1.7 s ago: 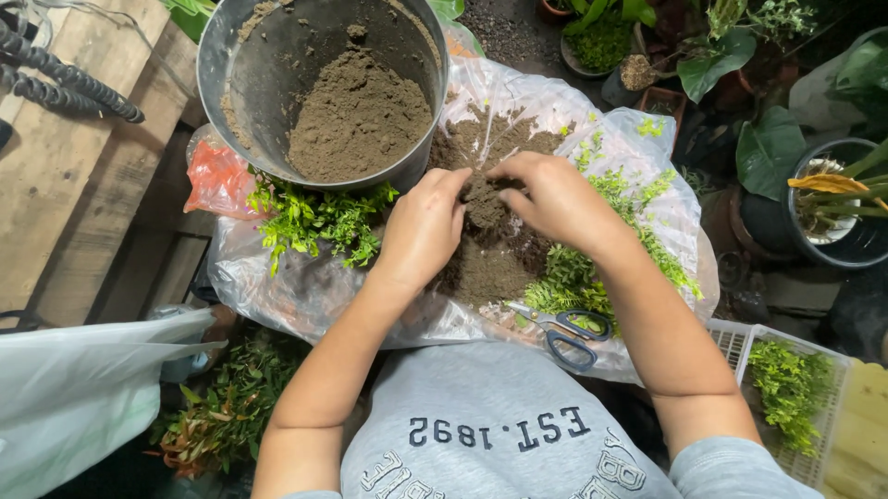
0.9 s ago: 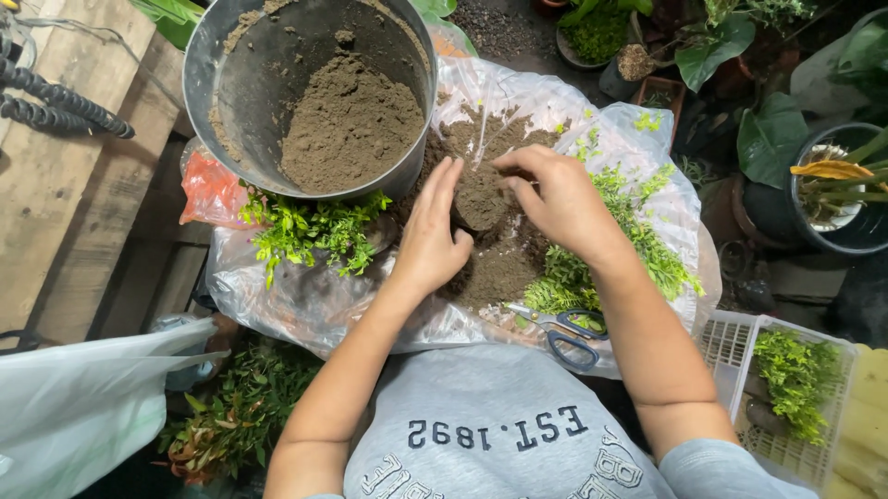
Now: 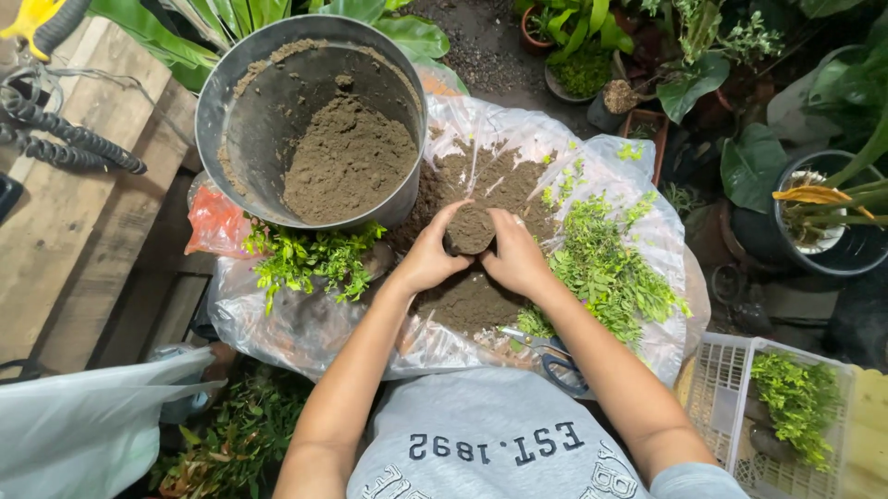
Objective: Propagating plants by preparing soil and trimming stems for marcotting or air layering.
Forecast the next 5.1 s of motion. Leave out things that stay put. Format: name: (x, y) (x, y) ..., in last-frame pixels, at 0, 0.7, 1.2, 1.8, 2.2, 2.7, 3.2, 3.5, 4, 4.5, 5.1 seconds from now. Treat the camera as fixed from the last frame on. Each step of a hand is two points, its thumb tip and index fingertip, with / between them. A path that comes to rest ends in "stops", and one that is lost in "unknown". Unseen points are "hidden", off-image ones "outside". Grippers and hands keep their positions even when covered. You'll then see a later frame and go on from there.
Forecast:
left hand: (471, 261)/(473, 202) (469, 260)/(471, 203) (484, 256)/(474, 195) (436, 293)/(447, 254) (441, 324)/(433, 272) (455, 321)/(448, 275) (462, 264)/(470, 232) (460, 226)/(467, 201) (452, 259)/(438, 192) (494, 246)/(457, 204) (481, 257)/(463, 200)
right hand: (491, 251)/(489, 211) (490, 251)/(485, 209) (499, 238)/(482, 202) (491, 310)/(473, 269) (519, 318)/(525, 279) (480, 321)/(477, 276) (491, 270)/(481, 244) (494, 224)/(478, 204) (479, 216)/(471, 204) (505, 233)/(486, 195) (481, 251)/(465, 213)

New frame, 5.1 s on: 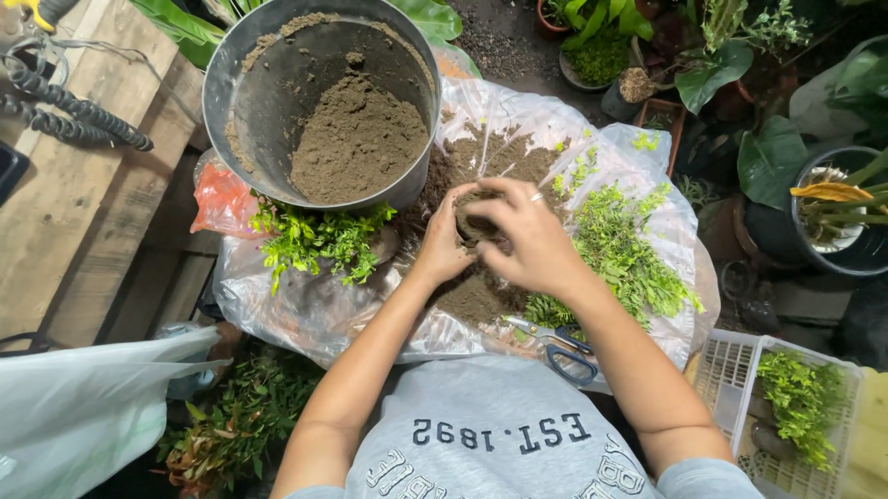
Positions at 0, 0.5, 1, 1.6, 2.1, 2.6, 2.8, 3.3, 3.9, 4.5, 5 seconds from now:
bunch of green stem cuttings: hidden hidden hidden hidden hidden hidden hidden hidden (609, 235) (549, 221) (548, 208)
left hand: (492, 245)/(476, 186) (493, 243)/(467, 188) (493, 248)/(485, 188) (501, 244)/(481, 191) (495, 242)/(478, 189) (550, 258)/(572, 242) (542, 270)/(559, 260) (581, 272)/(607, 239) (601, 273)/(610, 271) (548, 256)/(554, 262) (546, 257)/(545, 256)
right hand: (494, 238)/(479, 198) (493, 251)/(494, 188) (492, 245)/(493, 193) (508, 240)/(491, 213) (502, 236)/(500, 220) (621, 227)/(621, 217) (637, 257)/(630, 248) (654, 291)/(657, 280) (621, 283)/(633, 286) (601, 202)/(601, 192) (646, 220)/(652, 210)

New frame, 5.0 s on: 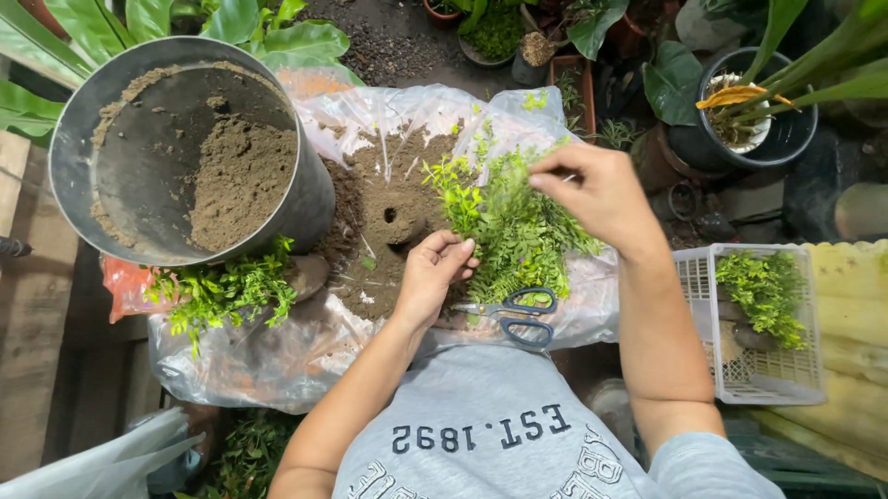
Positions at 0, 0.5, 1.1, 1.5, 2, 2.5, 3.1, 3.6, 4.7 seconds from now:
bunch of green stem cuttings: (455, 197) (456, 199) (524, 200) (491, 174) (499, 186) (468, 200) (421, 195) (411, 182) (425, 179)
left hand: (468, 243)/(468, 243) (470, 237)/(477, 235) (533, 242)/(536, 237) (506, 208)/(515, 201) (503, 220)/(509, 224) (472, 239)/(480, 237) (440, 236)/(452, 234) (435, 219)/(442, 230) (450, 222)/(461, 221)
right hand: (535, 182)/(537, 172) (669, 166)/(690, 158) (613, 174)/(621, 161) (641, 151)/(656, 145) (525, 232)/(537, 222) (494, 244)/(496, 234) (503, 165)/(494, 161) (525, 165)/(524, 147) (531, 140)/(529, 131)

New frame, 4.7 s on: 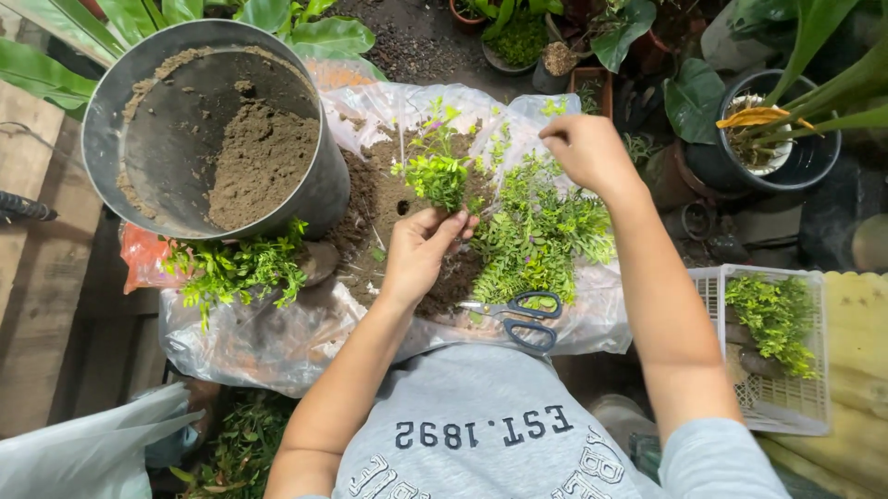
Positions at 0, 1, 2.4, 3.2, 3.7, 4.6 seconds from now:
blue-handled scissors: (516, 316) (516, 316) (516, 316) (516, 316) (520, 315) (674, 170)
bunch of green stem cuttings: (438, 173) (503, 157) (491, 147) (525, 157) (526, 118) (540, 70)
left hand: (460, 217)/(472, 217) (515, 205)/(528, 190) (509, 199)/(519, 210) (516, 207)/(515, 211) (518, 173)/(510, 178) (522, 122)/(521, 121)
right hand: (546, 142)/(544, 133) (585, 203)/(587, 187) (531, 206)/(542, 196) (532, 218)/(540, 209) (535, 332)/(534, 310) (673, 215)/(695, 166)

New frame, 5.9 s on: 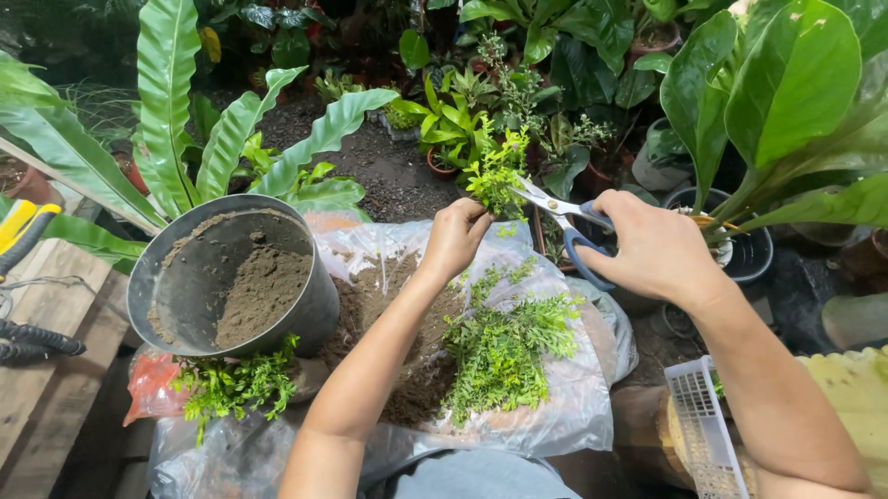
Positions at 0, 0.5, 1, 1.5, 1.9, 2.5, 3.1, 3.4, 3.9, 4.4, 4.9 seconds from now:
blue-handled scissors: (569, 222) (550, 214) (564, 202) (564, 204) (573, 188) (556, 205) (550, 186) (601, 251) (545, 402) (517, 404) (517, 404)
bunch of green stem cuttings: (499, 177) (501, 178) (490, 181) (490, 190) (493, 193) (494, 199) (505, 210) (478, 211) (445, 254) (438, 296) (405, 296)
left hand: (492, 217)/(485, 215) (489, 217)/(487, 213) (477, 221)/(475, 221) (475, 227)/(475, 224) (479, 229)/(479, 225) (480, 232)/(481, 228) (485, 240)/(483, 235) (477, 248)/(474, 256) (448, 291)/(449, 305) (437, 334)/(437, 343) (382, 337)/(381, 324)
right hand: (579, 252)/(597, 210) (558, 243)/(588, 203) (559, 236)/(593, 195) (562, 236)/(592, 198) (569, 218)/(610, 205) (560, 237)/(591, 189) (543, 212)/(577, 201) (601, 276)/(614, 270) (552, 417)/(552, 394) (458, 361)/(466, 319) (393, 324)/(395, 314)

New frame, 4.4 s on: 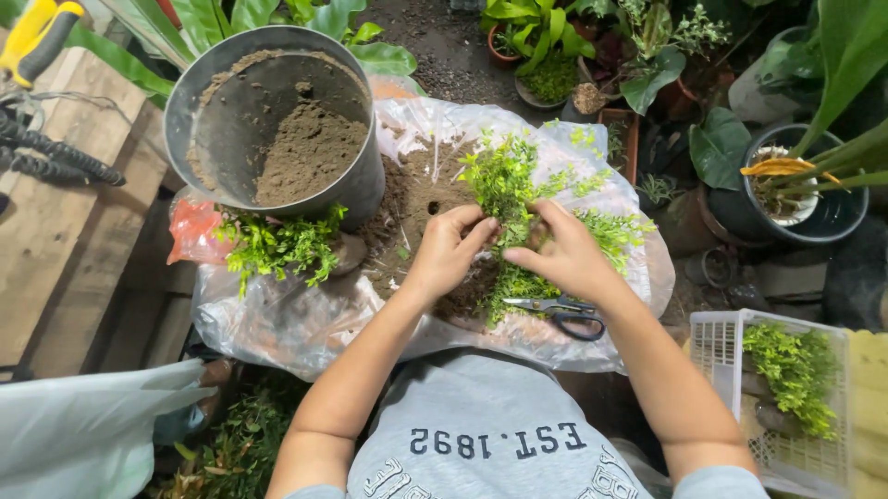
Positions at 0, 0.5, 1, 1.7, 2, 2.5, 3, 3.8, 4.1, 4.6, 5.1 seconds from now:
bunch of green stem cuttings: (501, 180) (466, 171) (446, 171) (431, 194) (430, 194) (430, 191) (430, 191) (431, 203) stops
left hand: (492, 222)/(488, 232) (435, 211)/(435, 198) (430, 237)/(408, 186) (439, 232)/(425, 202) (439, 232)/(423, 203) (421, 220)/(417, 202) (422, 221)/(420, 208) (420, 226)/(424, 204) (414, 223)/(421, 203) (410, 234)/(413, 221) (414, 232)/(418, 205)
right hand: (507, 255)/(524, 213) (446, 201)/(448, 192) (439, 195)/(441, 175) (438, 205)/(448, 191) (438, 208)/(446, 190) (469, 216)/(459, 191) (459, 216)/(454, 201) (458, 219)/(455, 200) (458, 204)/(453, 195) (439, 232)/(446, 197) (452, 221)/(442, 195)

